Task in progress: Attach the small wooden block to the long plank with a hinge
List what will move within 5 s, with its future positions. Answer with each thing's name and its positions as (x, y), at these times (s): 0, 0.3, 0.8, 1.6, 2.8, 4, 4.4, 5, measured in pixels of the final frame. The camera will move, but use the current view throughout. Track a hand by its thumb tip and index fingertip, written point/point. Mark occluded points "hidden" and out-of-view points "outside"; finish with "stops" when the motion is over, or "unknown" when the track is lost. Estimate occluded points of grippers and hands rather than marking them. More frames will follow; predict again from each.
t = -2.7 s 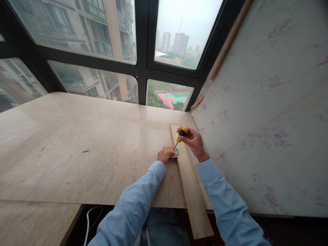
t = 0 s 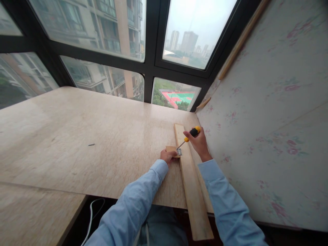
yellow and black screwdriver: (190, 136) (188, 138) (190, 137) (200, 134) (196, 154) hidden (196, 151) (196, 151)
right hand: (186, 133)/(193, 130) (190, 138)/(192, 130) (190, 133)/(195, 125) (200, 127)/(207, 129) (192, 152)/(195, 157) (90, 150)/(91, 151) (102, 152)/(103, 153) (164, 142)/(164, 144)

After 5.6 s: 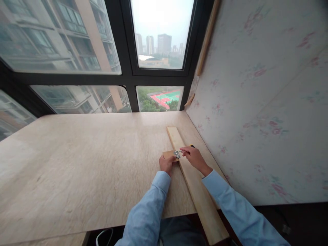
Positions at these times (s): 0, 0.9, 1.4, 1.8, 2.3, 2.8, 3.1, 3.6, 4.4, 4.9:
yellow and black screwdriver: (192, 146) (192, 146) (192, 146) (192, 146) (192, 146) (192, 146) (192, 146) (198, 158) (199, 141) (187, 141)
right hand: (183, 151)/(179, 150) (177, 156)/(175, 157) (179, 156)/(175, 158) (176, 156)/(179, 158) (178, 156)/(175, 158) (175, 155)/(179, 158) (182, 152)/(185, 155) (196, 161)/(199, 158) (195, 145)/(194, 142) (185, 144)/(184, 142)

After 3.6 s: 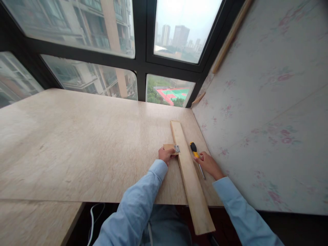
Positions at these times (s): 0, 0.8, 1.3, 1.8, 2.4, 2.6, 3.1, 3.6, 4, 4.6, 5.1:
yellow and black screwdriver: (196, 156) (204, 138) (192, 137) (191, 136) (191, 137) (191, 137) (187, 134) stops
right hand: (195, 157)/(198, 155) (200, 141)/(198, 138) (189, 138)/(188, 136) (188, 139)/(187, 136) (189, 138)/(187, 137) (189, 138)/(188, 137) (181, 136)/(186, 135) (186, 140)/(186, 133) (181, 137)/(186, 130) (181, 135)/(193, 126) (186, 139)/(189, 128)

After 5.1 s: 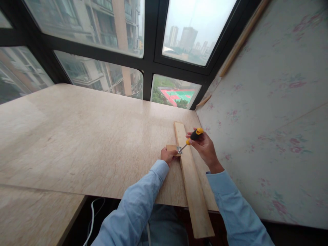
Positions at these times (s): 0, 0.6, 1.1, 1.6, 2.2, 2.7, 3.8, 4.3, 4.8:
right hand: (190, 140)/(194, 130) (194, 144)/(200, 130) (190, 138)/(200, 136) (189, 141)/(194, 132) (188, 138)/(199, 130) (194, 138)/(196, 132) (195, 136)/(194, 128) (191, 135)/(200, 130) (191, 139)/(199, 130)

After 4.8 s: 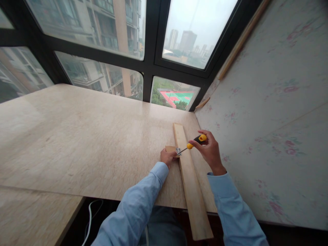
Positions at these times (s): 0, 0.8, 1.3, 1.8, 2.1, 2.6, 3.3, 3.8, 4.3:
right hand: (190, 141)/(197, 132) (193, 137)/(200, 134) (193, 146)/(194, 137) (196, 144)/(197, 135) (194, 144)/(194, 139) (194, 140)/(196, 135) (193, 134)/(197, 131) (191, 138)/(194, 132) (194, 142)/(194, 136)

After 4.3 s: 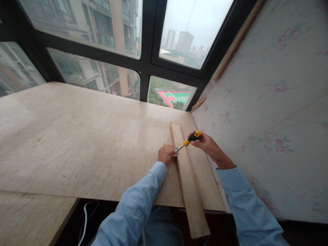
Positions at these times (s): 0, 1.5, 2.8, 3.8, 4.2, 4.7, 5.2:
yellow and black screwdriver: (190, 140) (192, 144) (194, 143) (190, 142) (191, 143) (206, 140) (208, 149)
right hand: (190, 141)/(190, 135) (193, 145)/(193, 135) (196, 141)/(199, 133) (188, 143)/(192, 138) (186, 141)/(196, 140) (206, 133)/(211, 131) (206, 139)/(207, 143)

